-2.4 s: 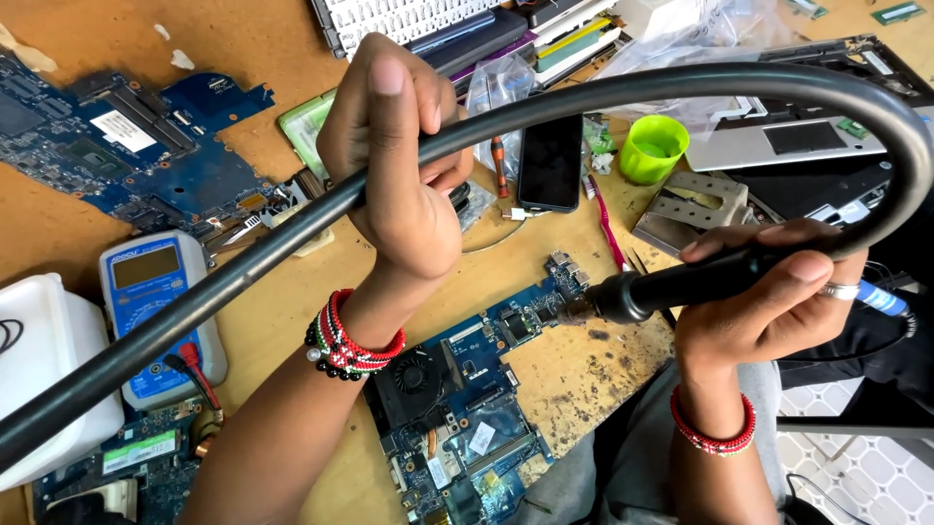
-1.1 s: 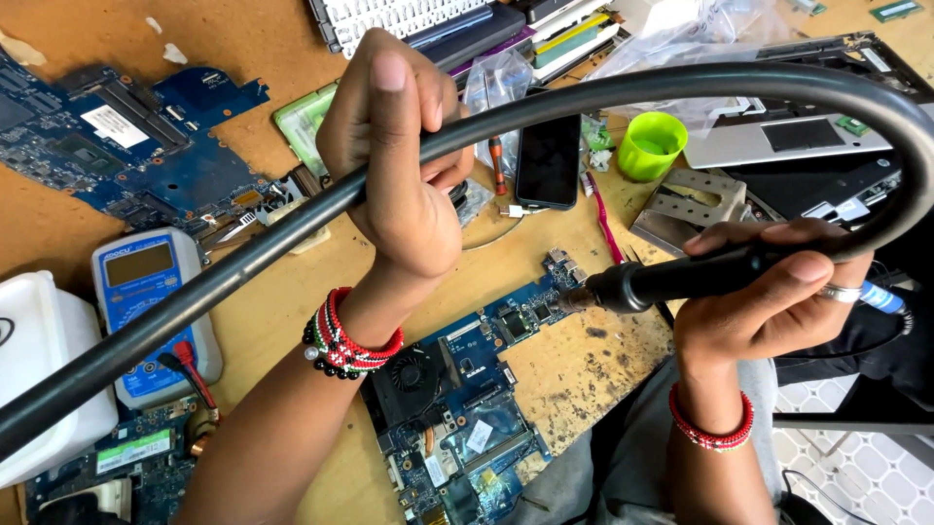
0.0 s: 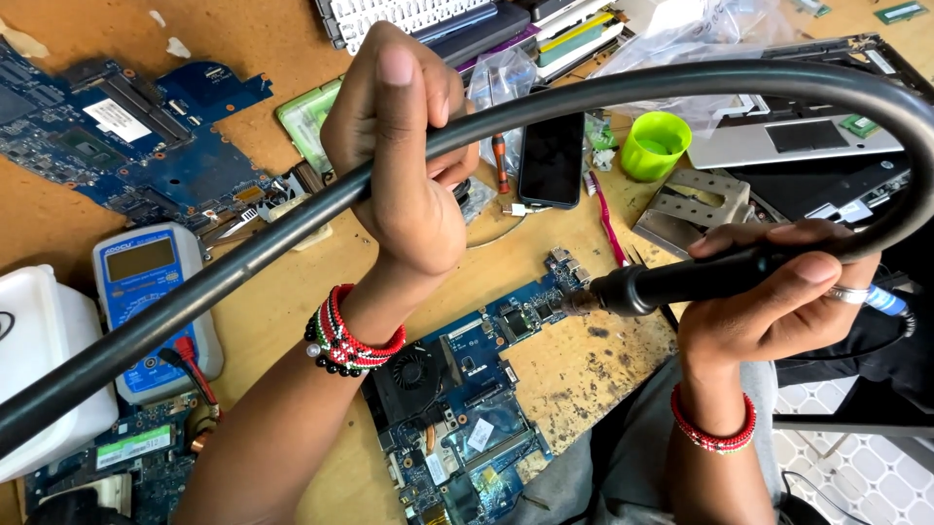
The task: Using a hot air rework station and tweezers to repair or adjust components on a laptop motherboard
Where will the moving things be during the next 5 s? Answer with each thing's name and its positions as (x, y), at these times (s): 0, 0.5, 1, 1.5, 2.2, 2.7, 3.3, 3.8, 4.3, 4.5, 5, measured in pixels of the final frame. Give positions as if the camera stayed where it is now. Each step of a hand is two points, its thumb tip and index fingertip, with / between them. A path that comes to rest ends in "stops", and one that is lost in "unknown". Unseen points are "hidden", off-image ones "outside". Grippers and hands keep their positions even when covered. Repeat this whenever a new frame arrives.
right hand: (828, 264)/(779, 245) (826, 268)/(777, 247) (816, 279)/(778, 255) (806, 278)/(767, 255) (813, 283)/(773, 255) (809, 279)/(768, 256) (812, 278)/(773, 254) (810, 281)/(770, 258) stops

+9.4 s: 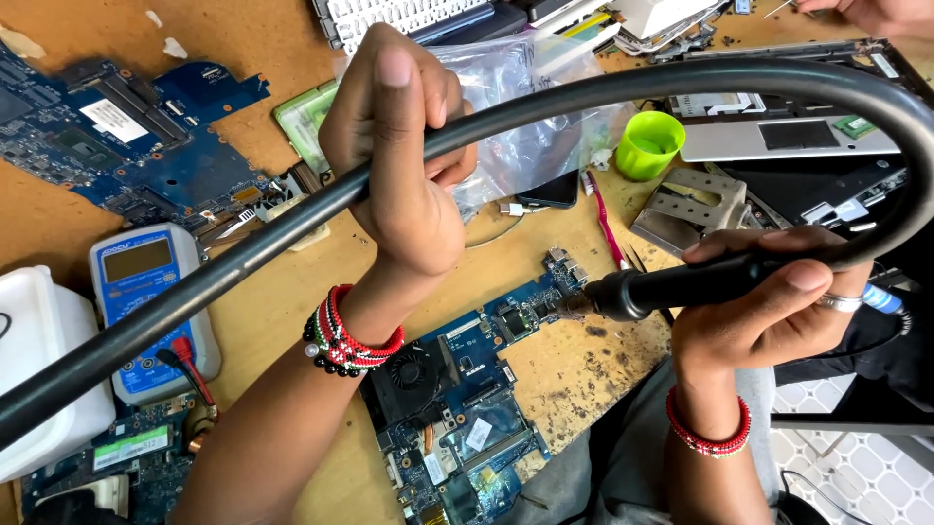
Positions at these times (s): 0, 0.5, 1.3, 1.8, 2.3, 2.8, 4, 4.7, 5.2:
right hand: (820, 272)/(771, 251) (809, 276)/(764, 253) (798, 271)/(757, 249) (795, 268)/(752, 248) (807, 271)/(765, 248) (819, 264)/(770, 245) (808, 265)/(766, 243) (803, 267)/(758, 247) (811, 263)/(765, 244)

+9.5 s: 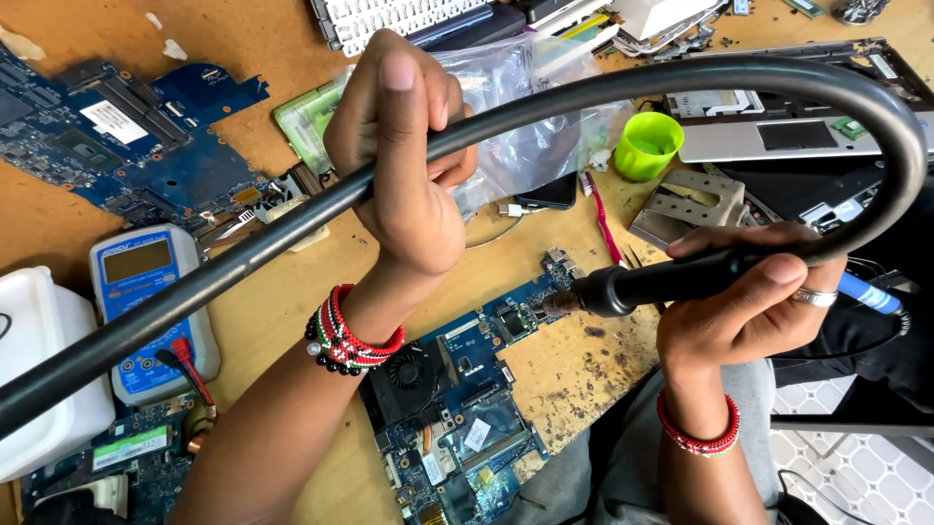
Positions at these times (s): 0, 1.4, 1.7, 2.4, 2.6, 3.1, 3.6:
right hand: (795, 263)/(751, 245) (821, 261)/(773, 238) (812, 262)/(765, 243) (804, 262)/(759, 246) (800, 262)/(759, 245) (809, 262)/(769, 242) (814, 260)/(771, 241)

